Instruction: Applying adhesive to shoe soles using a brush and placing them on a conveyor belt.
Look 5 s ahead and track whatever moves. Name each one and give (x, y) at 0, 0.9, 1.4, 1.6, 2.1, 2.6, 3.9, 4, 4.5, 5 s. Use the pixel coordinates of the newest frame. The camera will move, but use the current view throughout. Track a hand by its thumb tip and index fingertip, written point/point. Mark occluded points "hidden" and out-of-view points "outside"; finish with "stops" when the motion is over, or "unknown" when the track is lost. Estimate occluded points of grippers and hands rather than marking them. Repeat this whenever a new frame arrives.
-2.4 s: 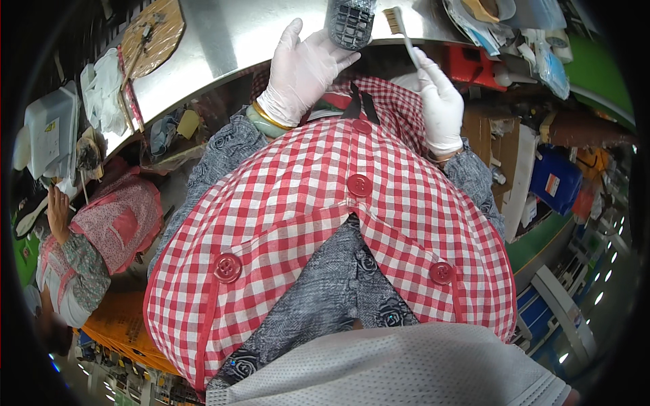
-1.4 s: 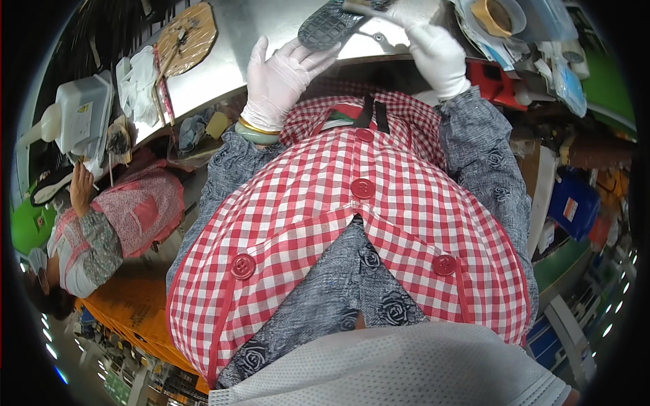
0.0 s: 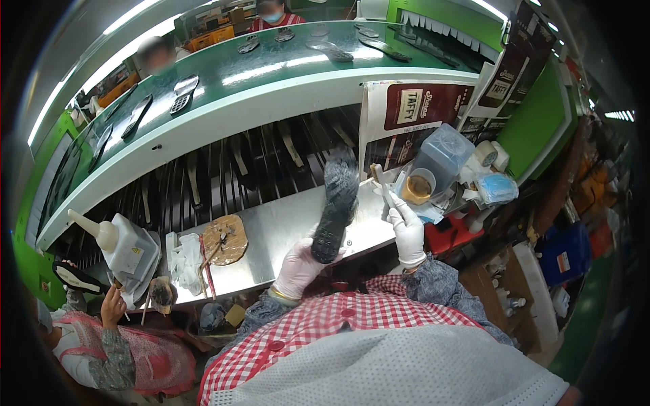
toothbrush-style glue brush: (383, 187) (392, 183) (391, 183) (391, 183) (382, 180) (398, 189) (434, 190) (436, 190) (433, 197) (367, 208)
black shoe sole: (336, 206) (269, 59) (269, 59) (269, 59) (269, 59) (269, 59) hidden hidden hidden hidden
black shoe sole: (184, 94) (184, 94) (174, 88) (165, 94) (164, 99) (165, 66) (342, 224) (342, 226) (338, 232) (336, 240)
left hand: (311, 238)/(328, 221) (197, 98)/(181, 95) (183, 88)/(176, 92) (179, 84)/(171, 89) (179, 79)/(170, 82) (179, 120)/(167, 104) (314, 252)/(332, 247) (312, 255)/(330, 250) (311, 263)/(328, 256) (313, 266)/(331, 259)
right hand: (389, 212)/(390, 196) (387, 212)/(389, 198) (387, 210)/(382, 198) (385, 209)/(378, 199) (377, 205)/(371, 197) (392, 216)/(384, 208) (443, 195)/(439, 192) (441, 193)/(441, 193) (440, 201)/(437, 198) (375, 215)/(366, 204)

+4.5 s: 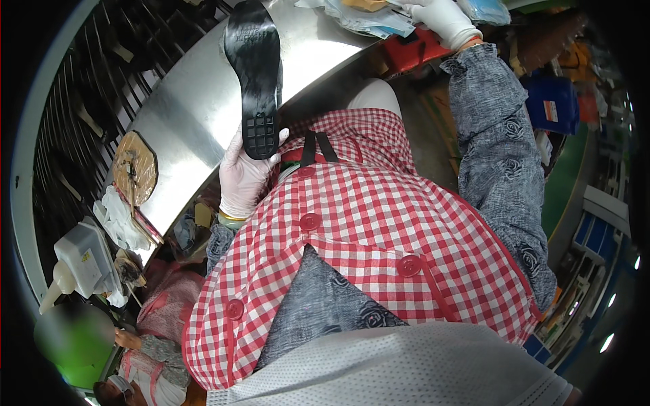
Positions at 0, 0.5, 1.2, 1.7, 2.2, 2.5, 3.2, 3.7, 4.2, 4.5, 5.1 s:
toothbrush-style glue brush: (396, 4) (293, 30) (282, 73) (294, 60) (288, 55) (293, 46) (303, 26) (284, 34) (279, 32) (245, 63) hidden
black shoe sole: (256, 81) (260, 91) (259, 77) (262, 80) (263, 91) (262, 98) (257, 108) (259, 108) (268, 98) (276, 93) (261, 71)
left hand: (238, 134)/(256, 115) (243, 135)/(263, 115) (241, 111)/(261, 90) (248, 111)/(267, 89) (248, 131)/(268, 110) (245, 142)/(264, 122) (236, 158)/(253, 140) (235, 156)/(254, 141) (257, 140)/(281, 123) (269, 136)/(283, 113) (249, 107)/(268, 84)
right hand: (408, 10)/(402, 5) (308, 37)/(290, 26) (328, 73)/(300, 66) (322, 82)/(309, 67) (318, 63)/(306, 48) (321, 57)/(309, 43) (321, 37)/(305, 30) (316, 33)/(305, 28) (306, 52)/(296, 32) (287, 62)/(256, 55) (323, 40)/(312, 25)

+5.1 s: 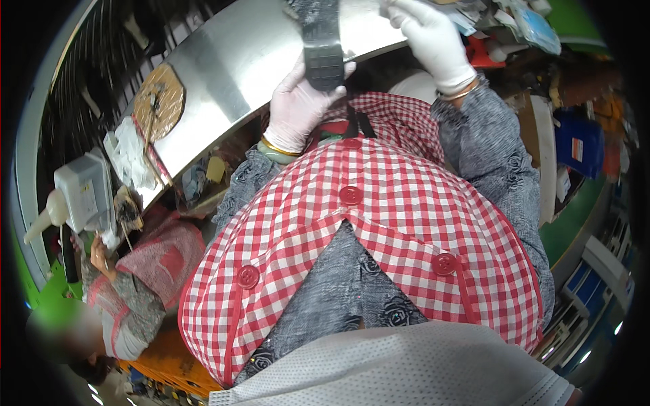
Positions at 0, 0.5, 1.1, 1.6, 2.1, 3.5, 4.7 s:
toothbrush-style glue brush: hidden hidden (358, 18) (356, 15) (338, 65) (320, 92) (351, 39)
black shoe sole: (321, 28) (309, 15) (325, 24) (332, 25) (342, 33) (321, 48) (311, 42)
left hand: (299, 62)/(324, 44) (294, 54)/(316, 37) (288, 66)/(326, 55) (283, 64)/(328, 49) (289, 65)/(335, 52) (251, 81)/(305, 63) (251, 71)/(300, 55)
right hand: (392, 13)/outside (477, 7)/(468, 4) (393, 33)/(381, 19) (384, 29)/(372, 14) (392, 81)/(364, 65) (378, 91)/(346, 80) (384, 60)/(373, 40)

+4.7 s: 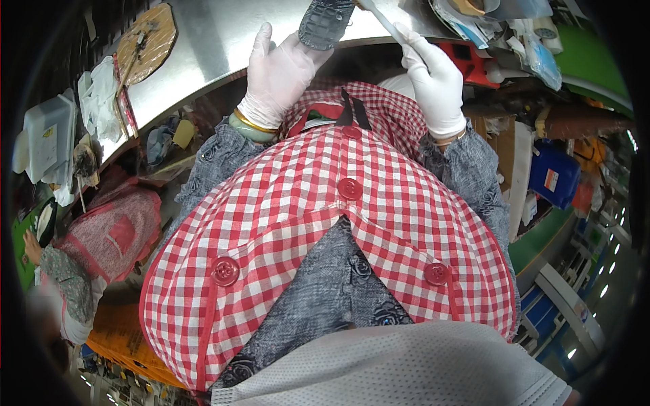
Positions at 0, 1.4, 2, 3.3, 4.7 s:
toothbrush-style glue brush: (382, 19) outside outside outside outside
black shoe sole: (329, 15) outside hidden hidden hidden
left hand: (264, 23)/(318, 22) (269, 16)/(311, 8) unknown
right hand: (408, 49)/(403, 27) (430, 9)/outside (442, 5)/outside (450, 12)/(442, 1) (450, 11)/(444, 1)

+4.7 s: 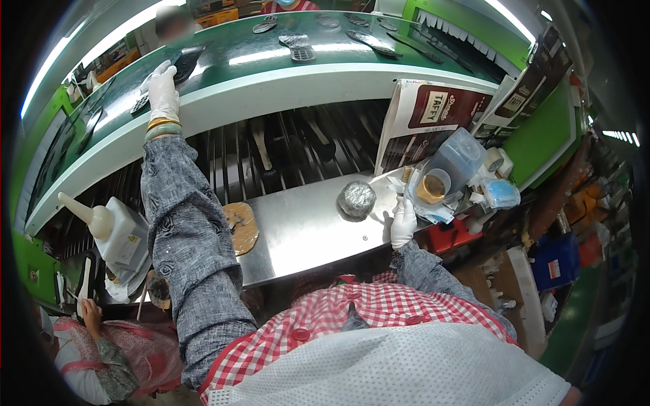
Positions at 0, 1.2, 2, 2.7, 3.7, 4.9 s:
toothbrush-style glue brush: (406, 186) (400, 192) (436, 193) (434, 203) (357, 225) (385, 206)
black shoe sole: (183, 66) (326, 206) (344, 214) (348, 218) (346, 222) (346, 236)
left hand: (172, 66)/(170, 61) (316, 229)/(319, 219) (330, 247)/(336, 237) (337, 257)/(338, 241) (327, 236)/(343, 230) (322, 254)/(339, 251)
right hand: (399, 203)/(395, 197) (396, 196)/(395, 191) (444, 199)/(442, 196) (441, 205)/(438, 201) (382, 237)/(369, 225) (391, 220)/(386, 209)

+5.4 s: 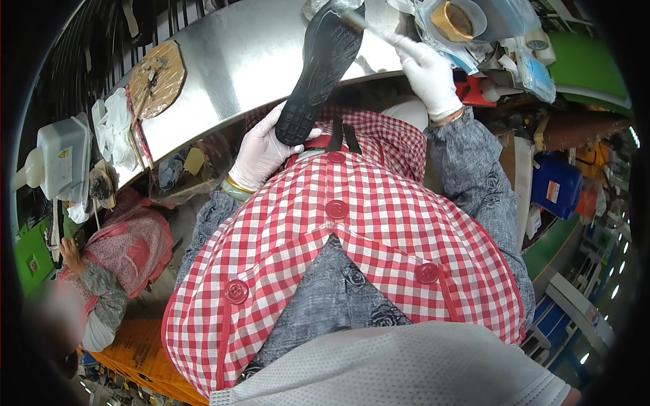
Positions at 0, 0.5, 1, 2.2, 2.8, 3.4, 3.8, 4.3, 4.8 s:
toothbrush-style glue brush: (373, 28) (370, 16) outside (369, 23) (358, 44) (337, 56) (353, 79) (339, 88) (367, 68)
black shoe sole: (320, 73) (317, 69) (322, 68) (345, 46) (344, 38) (346, 43) (344, 48) (331, 50) (333, 51)
left hand: (276, 108)/(302, 99) (265, 110)/(290, 100) (295, 122)/(302, 100) (320, 70)/(343, 58) (321, 51)/(344, 40) (303, 77)/(340, 67) (296, 76)/(335, 65) (277, 78)/(317, 64) (292, 62)/(331, 54)
right hand: (401, 48)/(397, 34) (397, 34)/(391, 20) (396, 6)/outside (391, 51)/(380, 32) (394, 75)/(382, 56) (379, 72)/(359, 53) (398, 102)/(377, 79) (388, 110)/(365, 92) (389, 104)/(382, 83)

